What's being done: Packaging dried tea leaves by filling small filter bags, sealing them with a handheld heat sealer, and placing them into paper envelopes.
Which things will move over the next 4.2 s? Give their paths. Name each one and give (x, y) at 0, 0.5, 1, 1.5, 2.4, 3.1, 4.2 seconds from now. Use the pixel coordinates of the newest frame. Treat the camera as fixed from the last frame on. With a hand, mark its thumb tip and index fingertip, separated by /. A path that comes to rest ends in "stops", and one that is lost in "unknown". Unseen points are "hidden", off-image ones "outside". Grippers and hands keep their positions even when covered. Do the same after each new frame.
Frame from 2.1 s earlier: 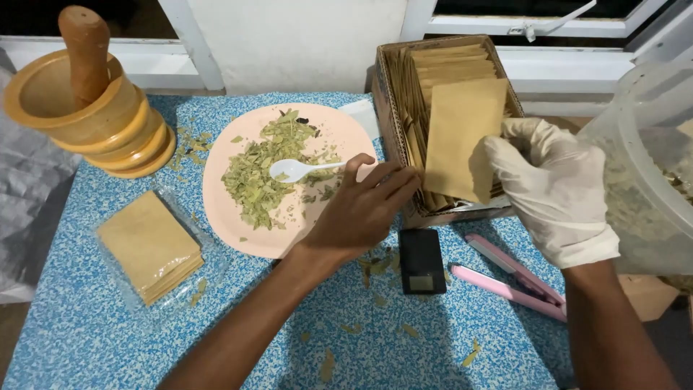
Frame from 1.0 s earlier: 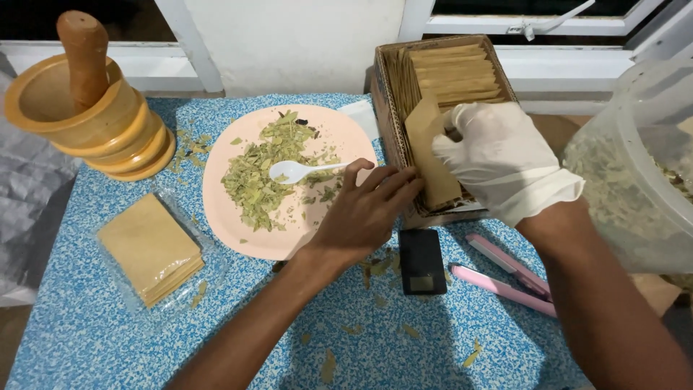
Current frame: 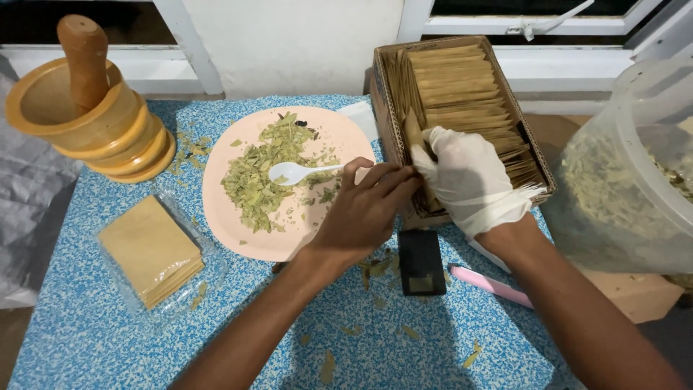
brown paper envelope: (418, 152) (423, 169) (419, 167) (425, 169) (421, 166) stops
left hand: (389, 198)/(414, 185) (380, 159)/(431, 126) (370, 173)/(427, 139) (374, 165)/(433, 136) (386, 169)/(435, 149) (389, 170)/(433, 150) (391, 171)/(433, 157)
right hand: (411, 146)/(422, 145) (415, 194)/(434, 145) (408, 203)/(427, 152) (433, 169)/(438, 193) (419, 178)/(435, 181) (420, 179)/(438, 181) (423, 182)/(439, 184)

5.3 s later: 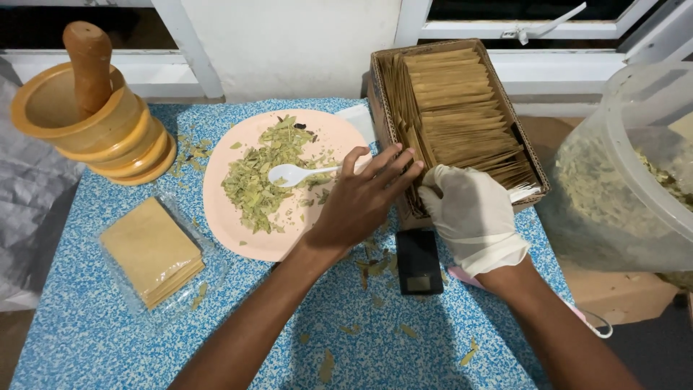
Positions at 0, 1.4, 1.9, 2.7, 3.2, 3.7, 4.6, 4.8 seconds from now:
white tea filter bag: hidden (460, 205) (462, 199) (355, 204) (326, 240) (332, 239) (330, 250) (323, 252)
left hand: (389, 178)/(422, 162) (432, 205)/(434, 185) (451, 204)/(444, 196) (400, 222)/(372, 152) (340, 248)/(323, 228) (333, 245)/(328, 240) (321, 236)/(315, 241) (316, 235)/(317, 238)
right hand: (412, 192)/(422, 188) (465, 210)/(465, 194) (472, 196)/(468, 188) (369, 208)/(365, 198) (350, 238)/(352, 228) (339, 237)/(341, 223) (353, 235)/(347, 233) (341, 242)/(331, 240)

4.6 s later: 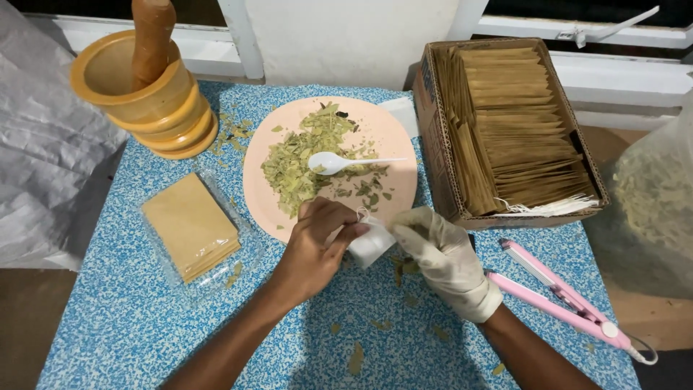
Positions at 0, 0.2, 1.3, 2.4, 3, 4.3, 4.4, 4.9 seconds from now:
white tea filter bag: (369, 243) (365, 244) (371, 249) (375, 255) (382, 243) stops
left hand: (362, 228)/(355, 231) (359, 226)/(358, 229) (368, 235)/(366, 230) (369, 234)/(372, 229) (368, 242)/(376, 239) (377, 246)/(376, 237) (380, 246)/(378, 238) (373, 238)/(376, 232)
right hand: (394, 230)/(388, 226) (385, 235)/(374, 232) (376, 248)/(374, 233) (382, 257)/(393, 261) (390, 249)/(396, 230) (387, 229)/(395, 221) (388, 229)/(397, 221) (390, 239)/(389, 228)

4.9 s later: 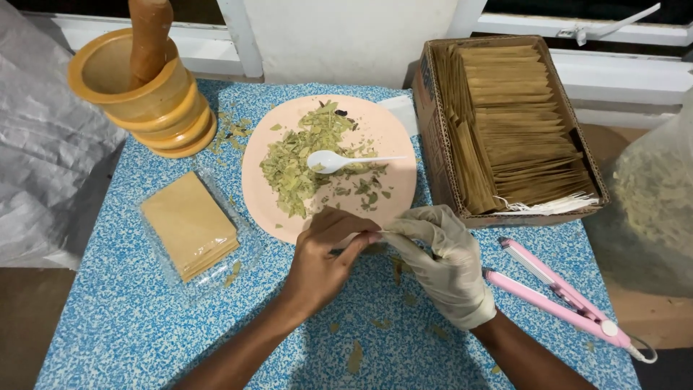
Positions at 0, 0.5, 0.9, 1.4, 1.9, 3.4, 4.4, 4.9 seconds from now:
white tea filter bag: (378, 237) (378, 240) (378, 240) (387, 241) (386, 233) (377, 219) (383, 228) (381, 226)
pink handheld heat sealer: (553, 295) (553, 295) (553, 295) (553, 295) (553, 295) (491, 251) (409, 231) (408, 233)
left hand: (373, 237)/(375, 230) (372, 235)/(377, 237) (371, 234)/(375, 233) (379, 238)/(380, 235) (367, 232)/(365, 229) (356, 220)/(354, 217) (355, 235)/(358, 224) (356, 230)/(358, 224)
right hand: (390, 238)/(389, 227) (400, 229)/(392, 231) (395, 233)/(388, 226) (399, 231)/(398, 226) (454, 268)/(458, 230) (461, 266)/(476, 205) (397, 237)/(393, 205) (430, 213)/(376, 206)

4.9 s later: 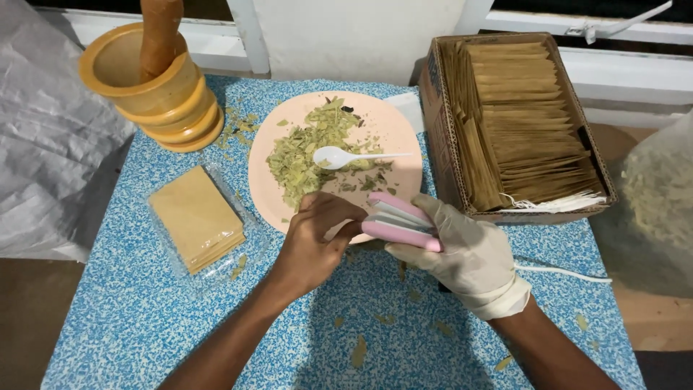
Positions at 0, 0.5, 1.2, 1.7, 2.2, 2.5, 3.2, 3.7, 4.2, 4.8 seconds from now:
pink handheld heat sealer: (417, 226) (419, 225) (421, 224) (420, 221) (423, 217) (422, 217) (424, 215) (438, 210) (428, 221) (425, 221)
left hand: (363, 226)/(365, 220) (368, 224)/(369, 215) (369, 224)/(371, 215) (374, 228)/(371, 217) (372, 222)/(371, 216) (370, 222)/(370, 216) (370, 230)/(370, 213) (371, 229)/(372, 213) (375, 225)/(375, 215) (372, 225)/(380, 219)
right hand: (437, 210)/(383, 202) (431, 213)/(372, 212) (450, 215)/(388, 209) (400, 234)/(442, 235) (401, 230)/(435, 233) (399, 231)/(433, 234) (460, 207)/(382, 203) (458, 249)/(381, 206) (409, 233)/(437, 235) (409, 242)/(437, 238)

